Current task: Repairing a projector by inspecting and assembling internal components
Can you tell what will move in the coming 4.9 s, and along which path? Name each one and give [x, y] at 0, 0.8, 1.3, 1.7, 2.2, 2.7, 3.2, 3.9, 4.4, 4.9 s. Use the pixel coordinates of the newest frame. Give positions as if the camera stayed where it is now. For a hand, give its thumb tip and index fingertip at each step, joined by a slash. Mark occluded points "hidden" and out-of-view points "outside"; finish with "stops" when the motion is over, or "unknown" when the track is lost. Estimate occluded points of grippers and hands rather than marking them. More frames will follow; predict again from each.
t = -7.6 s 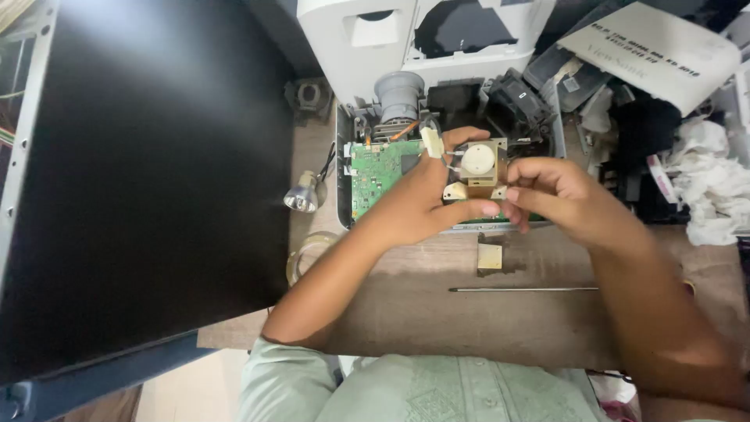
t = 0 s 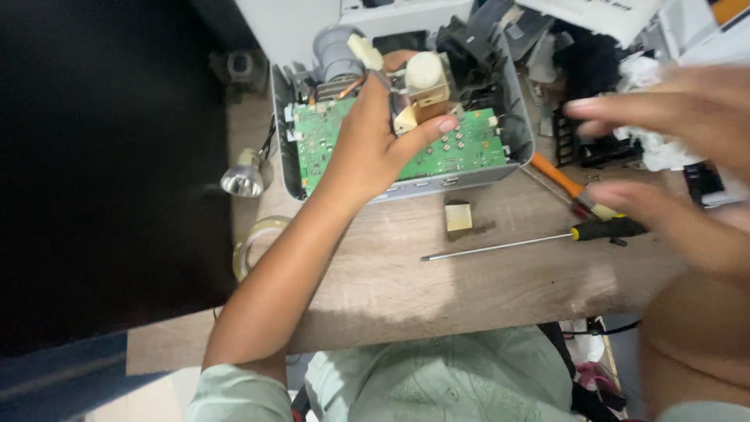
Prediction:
projector lamp module in metal housing with wired connector: [425, 88] [435, 101] [428, 111] [432, 109] [432, 109] [440, 118] [451, 122] [450, 130] [453, 131] [456, 136]
left hand: [451, 121]/[421, 64] [458, 136]/[432, 62] [455, 137]/[430, 69] [454, 138]/[427, 70] [452, 140]/[433, 67] [469, 152]/[444, 73] [473, 150]/[460, 76] [468, 157]/[454, 82] [477, 169]/[459, 83] [464, 172]/[458, 92]
right hand: [570, 183]/[545, 116] [481, 115]/[481, 111] [473, 121]/[468, 119] [470, 132]/[457, 114] [461, 130]/[450, 127] [472, 150]/[465, 120] [481, 148]/[477, 122] [482, 151]/[479, 125] [481, 151]/[477, 126] [484, 149]/[482, 131]

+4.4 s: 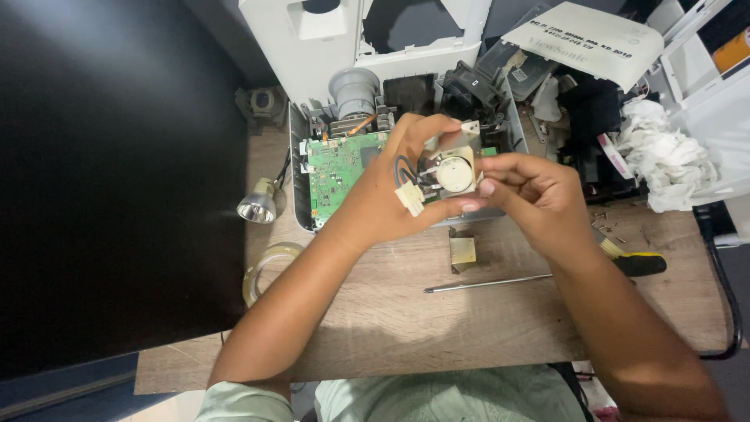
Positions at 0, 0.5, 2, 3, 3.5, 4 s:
projector lamp module in metal housing with wired connector: [454, 168] [457, 172] [453, 178] stops
left hand: [475, 204]/[457, 126] [464, 206]/[456, 134] [450, 203]/[440, 134] [442, 213]/[452, 142] [442, 204]/[441, 141] [442, 202]/[441, 138]
right hand: [482, 186]/[479, 162] [485, 184]/[483, 167] [483, 199]/[482, 144] [481, 204]/[481, 147] [482, 202]/[483, 141] [481, 201]/[477, 148]

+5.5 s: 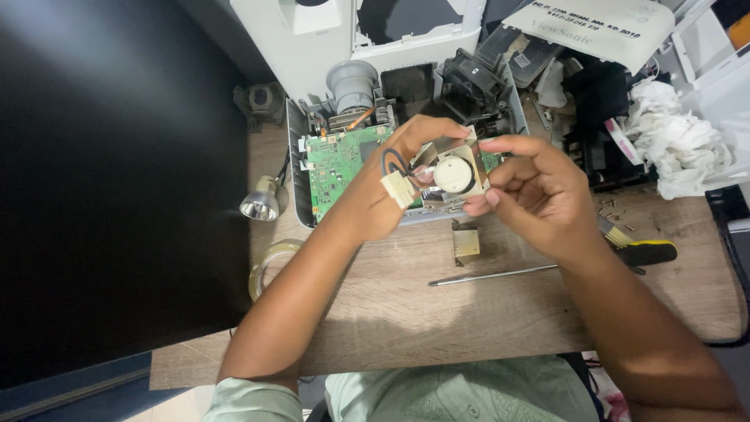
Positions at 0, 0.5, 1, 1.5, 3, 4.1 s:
projector lamp module in metal housing with wired connector: [452, 171] [453, 170] [452, 171] [455, 170] [447, 176] [472, 206]
left hand: [429, 169]/[461, 131] [415, 157]/[461, 129] [420, 153]/[456, 125] [421, 154]/[459, 127] [474, 208]/[459, 141] [497, 231]/[491, 162]
right hand: [487, 195]/[487, 146] [484, 195]/[480, 141] [487, 196]/[484, 140] [486, 195]/[482, 139] [488, 198]/[480, 138] [499, 169]/[492, 175]

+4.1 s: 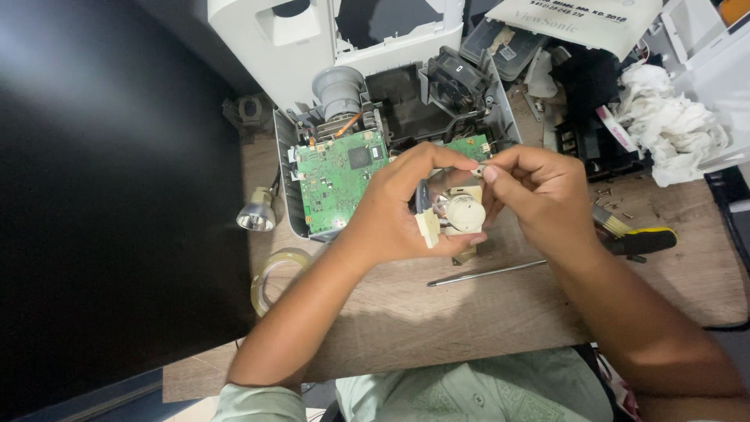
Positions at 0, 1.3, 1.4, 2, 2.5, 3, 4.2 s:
right hand: [486, 168]/[481, 174] [493, 168]/[487, 154] [492, 168]/[490, 154] [494, 165]/[492, 158] stops

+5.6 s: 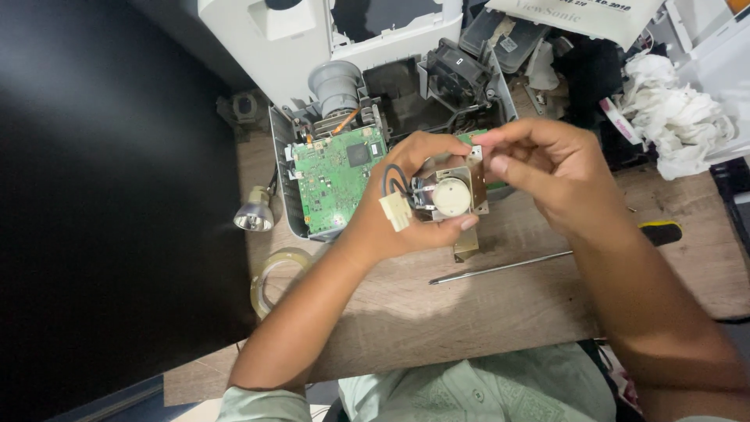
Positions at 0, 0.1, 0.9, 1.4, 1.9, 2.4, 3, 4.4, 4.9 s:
projector lamp module in metal housing with wired connector: [452, 190] [450, 187] [447, 187] [449, 187] [427, 158] [406, 137] [408, 139] stops
left hand: [472, 215]/[466, 154] [469, 211]/[464, 152] [476, 221]/[460, 148] [474, 205]/[463, 147] [458, 174]/[422, 120] [440, 151]/[393, 104] [442, 153]/[393, 105] [437, 154]/[393, 99] [438, 155]/[395, 97]
right hand: [491, 165]/[482, 142] [490, 180]/[477, 141] [486, 213]/[475, 142] [487, 209]/[477, 141] [474, 166]/[466, 146] [455, 142]/[446, 130] [454, 143]/[447, 132] [454, 143]/[447, 136] [454, 144]/[446, 140]

